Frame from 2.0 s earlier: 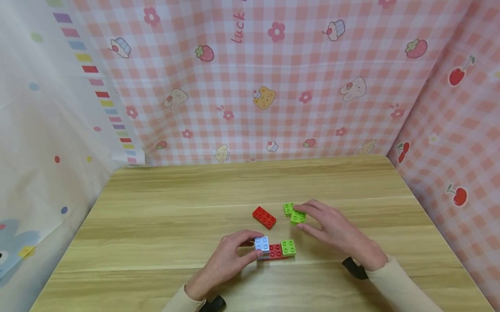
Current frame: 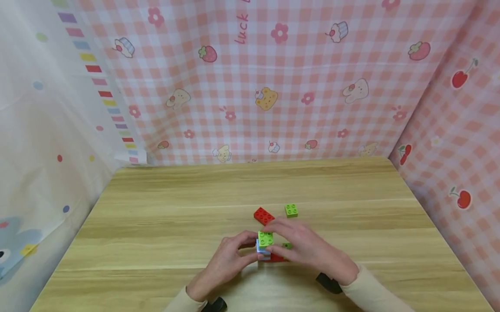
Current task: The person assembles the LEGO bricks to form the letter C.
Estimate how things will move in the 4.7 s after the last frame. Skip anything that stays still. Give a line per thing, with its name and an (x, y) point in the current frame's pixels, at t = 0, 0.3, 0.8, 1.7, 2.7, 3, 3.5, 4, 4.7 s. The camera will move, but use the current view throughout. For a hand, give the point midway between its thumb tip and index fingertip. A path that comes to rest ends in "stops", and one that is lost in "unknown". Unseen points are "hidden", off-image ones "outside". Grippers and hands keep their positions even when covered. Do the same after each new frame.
right hand: (261, 238) (258, 241) (258, 242) (268, 214) (260, 215) (260, 217) (262, 213) (265, 210) (268, 210)

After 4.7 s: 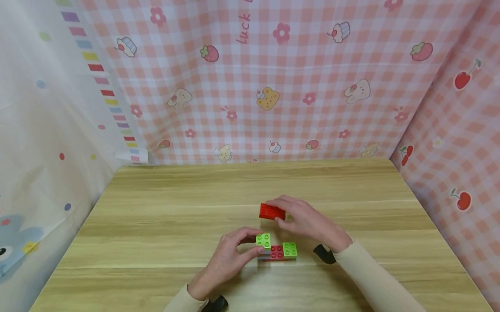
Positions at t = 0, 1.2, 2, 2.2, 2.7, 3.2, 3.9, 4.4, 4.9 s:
red rectangular LEGO brick: (272, 212) (280, 221) (280, 232) (280, 234) (278, 240) stops
right hand: (269, 210) (275, 217) (276, 229) (275, 230) (274, 235) (273, 235) (273, 237) (272, 238) (273, 231)

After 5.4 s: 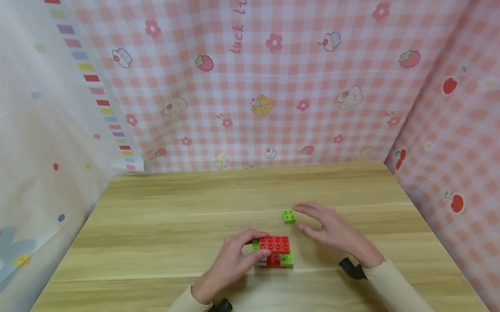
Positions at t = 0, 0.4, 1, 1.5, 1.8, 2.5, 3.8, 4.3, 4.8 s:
green square LEGO brick: (288, 217) (288, 217) (290, 217) (292, 219) (294, 221) (297, 231) (293, 244) stops
right hand: (292, 215) (285, 213) (285, 214) (287, 217) (290, 219) (293, 230) (285, 245) stops

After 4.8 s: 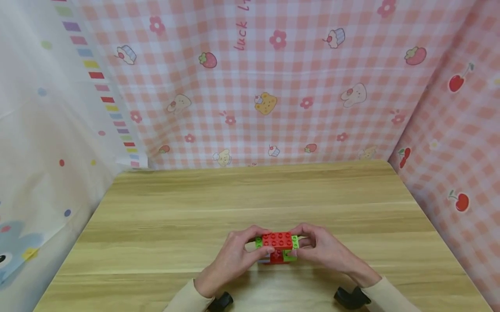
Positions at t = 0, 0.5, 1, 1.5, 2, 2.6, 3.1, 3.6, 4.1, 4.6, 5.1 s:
red, blue, orange and green LEGO assembly: (277, 257) (277, 256) (277, 256) (277, 256) (277, 256) (276, 256) (276, 256) (276, 258) (273, 257) (269, 254) (266, 249)
green square LEGO brick: (259, 243) (259, 242) (260, 243) (259, 242) (260, 244) (260, 244) (260, 243) (260, 240) (258, 233) (255, 227) (253, 220)
red rectangular LEGO brick: (277, 241) (277, 241) (277, 241) (277, 241) (277, 240) (278, 240) (277, 240) (277, 235) (271, 224) (268, 217) (265, 211)
green square LEGO brick: (295, 242) (295, 242) (294, 239) (294, 237) (295, 239) (295, 242) (296, 242) (295, 238) (287, 230) (281, 224) (278, 218)
left hand: (272, 237) (272, 237) (271, 238) (272, 238) (272, 237) (269, 239) (263, 239) (259, 236) (255, 231) (252, 226) (250, 219)
right hand: (285, 241) (285, 240) (284, 235) (281, 230) (282, 226) (291, 237) (290, 239) (288, 234) (283, 224) (278, 219) (275, 217)

